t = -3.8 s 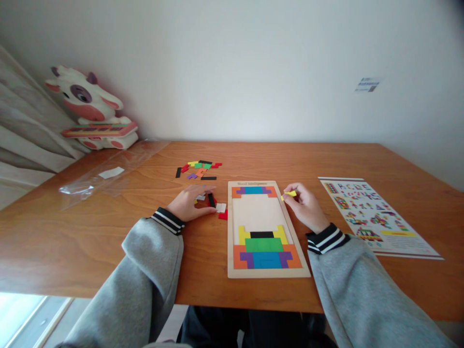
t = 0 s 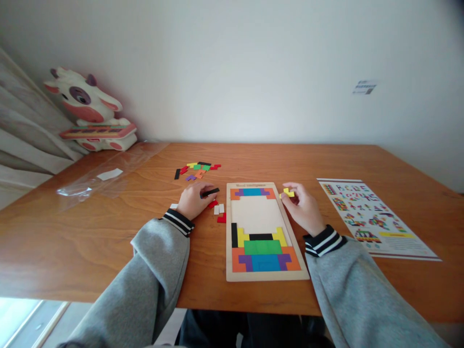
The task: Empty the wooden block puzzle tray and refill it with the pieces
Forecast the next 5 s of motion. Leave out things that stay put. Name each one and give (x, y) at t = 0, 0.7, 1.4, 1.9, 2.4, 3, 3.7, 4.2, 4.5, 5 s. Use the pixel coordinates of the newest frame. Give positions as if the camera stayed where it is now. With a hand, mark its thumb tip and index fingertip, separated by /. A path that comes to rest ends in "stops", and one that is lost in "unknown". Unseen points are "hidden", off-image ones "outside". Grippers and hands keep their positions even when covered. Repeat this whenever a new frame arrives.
yellow T-shaped piece: (288, 192) (288, 191) (278, 195) stops
black bar piece: (210, 192) (210, 189) (235, 205) (247, 207) (263, 203) (284, 217) (286, 235) stops
left hand: (215, 194)/(213, 187) (210, 192)/(212, 188) (236, 204)/(235, 203) (245, 207)/(243, 203) (251, 211)/(251, 208) (245, 215)/(249, 215) (245, 215)/(248, 215) (245, 215)/(247, 213) (242, 212)/(246, 210) (223, 195)/(227, 193)
right hand: (282, 194)/(283, 187) (284, 192)/(288, 186) (274, 197)/(276, 192) (274, 197)/(271, 192) (272, 200)/(268, 198) (281, 209)/(278, 207) (280, 220)/(275, 218) (278, 214)/(276, 215) (287, 192)/(284, 191) (280, 199)/(281, 190)

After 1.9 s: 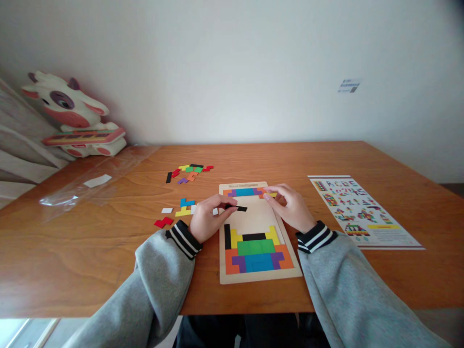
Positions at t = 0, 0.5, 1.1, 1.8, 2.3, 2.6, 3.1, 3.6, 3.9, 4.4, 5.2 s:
blue L-shaped piece: (187, 203) (187, 203) (187, 203) (187, 203) (187, 203) (187, 203) (187, 203) (187, 203) (187, 203) (187, 203) (185, 214)
black bar piece: (238, 208) (255, 204) (276, 216) (278, 234) stops
green square piece: (198, 170) (198, 170) (198, 170) (198, 170) (198, 170) (198, 170) (198, 170) (198, 170) (198, 170) (198, 170) (198, 191)
green square piece: (189, 169) (189, 169) (189, 169) (189, 169) (189, 169) (189, 169) (189, 169) (189, 169) (189, 169) (189, 176) (188, 188)
bunch of colorful puzzle pieces: (188, 174) (188, 174) (188, 174) (188, 174) (188, 174) (188, 174) (188, 174) (188, 174) (188, 174) (193, 170) (189, 189)
left hand: (237, 208)/(235, 204) (242, 212)/(243, 209) (238, 216)/(241, 216) (237, 216)/(241, 216) (237, 216)/(240, 214) (234, 213)/(238, 211) (215, 197)/(219, 195) (227, 206)/(226, 199) (199, 186)/(187, 174) (205, 167)/(192, 161) (199, 196)/(200, 185)
right hand: (266, 196)/(263, 192) (263, 200)/(260, 197) (273, 208)/(270, 206) (272, 220)/(268, 217) (270, 213)/(268, 215) (278, 191)/(276, 190) (272, 198)/(273, 189) (270, 199)/(272, 196) stops

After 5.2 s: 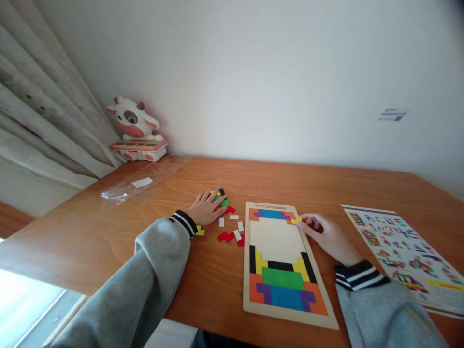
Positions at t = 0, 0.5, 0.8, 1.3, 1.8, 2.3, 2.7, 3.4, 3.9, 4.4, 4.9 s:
blue L-shaped piece: (213, 225) (211, 231) (219, 233) (216, 233) stops
red Z-shaped piece: (226, 237) (226, 237) (226, 237) (226, 237) (226, 237) (227, 239) (228, 236) (266, 236) (260, 247) (264, 253) (270, 254)
green square piece: (225, 203) (225, 216) stops
green square piece: (216, 199) (215, 215) stops
bunch of colorful puzzle pieces: (216, 200) (214, 216) (209, 209) (210, 215) stops
left hand: (225, 208)/(227, 197) (217, 250)/(215, 210) (238, 245)/(241, 224) (232, 243)/(236, 233) (229, 236)/(238, 228) (231, 244)/(234, 233) (231, 237)/(236, 231) (257, 245)/(263, 239) (254, 247)/(260, 247) (243, 243)/(248, 237) (244, 250)/(249, 243)
right hand: (299, 223)/(300, 220) (300, 224)/(300, 220) (300, 224)/(301, 219) (301, 223)/(301, 219) (302, 222)/(304, 220) (301, 223)/(300, 218) (260, 246)/(259, 243) (264, 243)/(265, 231) (263, 252)/(260, 250) (269, 246)/(265, 244) (273, 245)/(270, 247)

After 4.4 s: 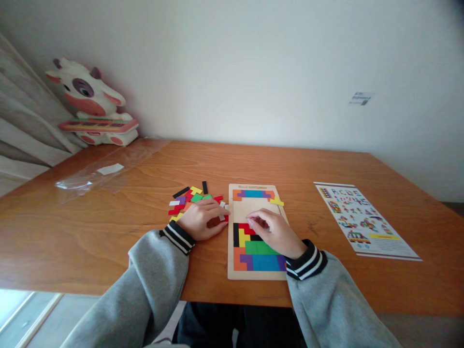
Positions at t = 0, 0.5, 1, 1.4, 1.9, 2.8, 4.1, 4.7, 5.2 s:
red Z-shaped piece: (226, 219) (227, 221) (223, 218) (228, 212) (263, 215) (276, 227) stops
left hand: (226, 222)/(231, 216) (227, 228)/(232, 221) (224, 222)/(230, 215) (225, 213)/(233, 209) (256, 227)/(264, 217) (254, 224)/(259, 223) (222, 207)/(227, 204) (197, 219)/(197, 196) (200, 208)/(207, 201)
right hand: (250, 222)/(247, 221) (254, 221)/(252, 223) (255, 219)/(253, 223) (256, 216)/(253, 219) (269, 218)/(262, 214) (278, 223)/(272, 221) (279, 217)/(277, 222) (277, 216)/(274, 220) (280, 214)/(275, 214)

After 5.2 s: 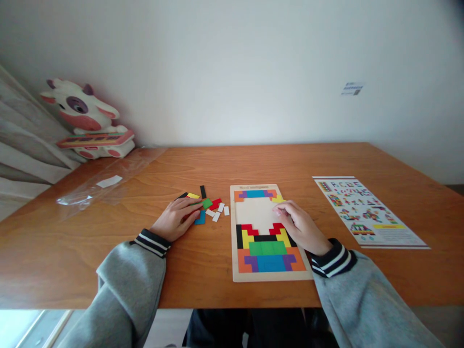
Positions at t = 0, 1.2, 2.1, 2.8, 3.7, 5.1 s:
green square piece: (207, 203) (207, 203) (207, 203) (207, 199) (262, 223) (262, 230)
green square piece: hidden (196, 208) (196, 205) (195, 204) (196, 207) (242, 215)
left hand: (198, 213)/(206, 205) (201, 215)/(204, 203) (195, 206)/(199, 202) (196, 208)/(199, 200) (200, 210)/(198, 201) (248, 220)/(251, 212)
right hand: (278, 212)/(274, 212) (276, 209)/(275, 212) (212, 208)/(211, 207) (208, 205)/(206, 199) (256, 223)/(261, 221) (302, 186)/(288, 191)

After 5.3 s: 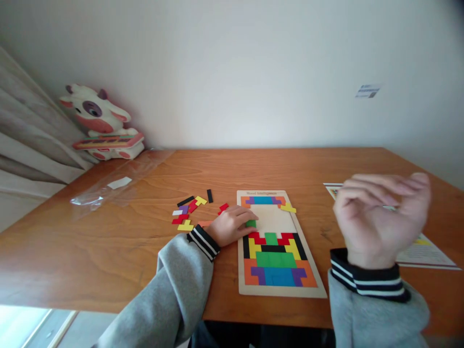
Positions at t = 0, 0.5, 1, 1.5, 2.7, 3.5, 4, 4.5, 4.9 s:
blue L-shaped piece: (213, 230) (213, 230) (213, 230) (213, 230) (213, 230) (213, 230) (217, 228) (213, 225) (215, 220)
green square piece: (251, 223) (251, 223) (251, 222) (251, 220) (289, 198) (293, 202) (295, 199) (300, 197) (296, 197)
left hand: (257, 230)/(259, 222) (257, 230)/(259, 222) (256, 228)/(259, 219) (257, 227)/(258, 216) (216, 209)/(215, 204) (202, 237)/(204, 220) (218, 236)/(218, 219) (213, 231)/(221, 223) (209, 227)/(219, 223)
right hand: (307, 191)/(297, 197) (416, 175)/(384, 190) (418, 194)/(351, 184) (357, 194)/(347, 208) (293, 198)/(287, 195) (284, 206)/(285, 202) (286, 203)/(288, 197) stops

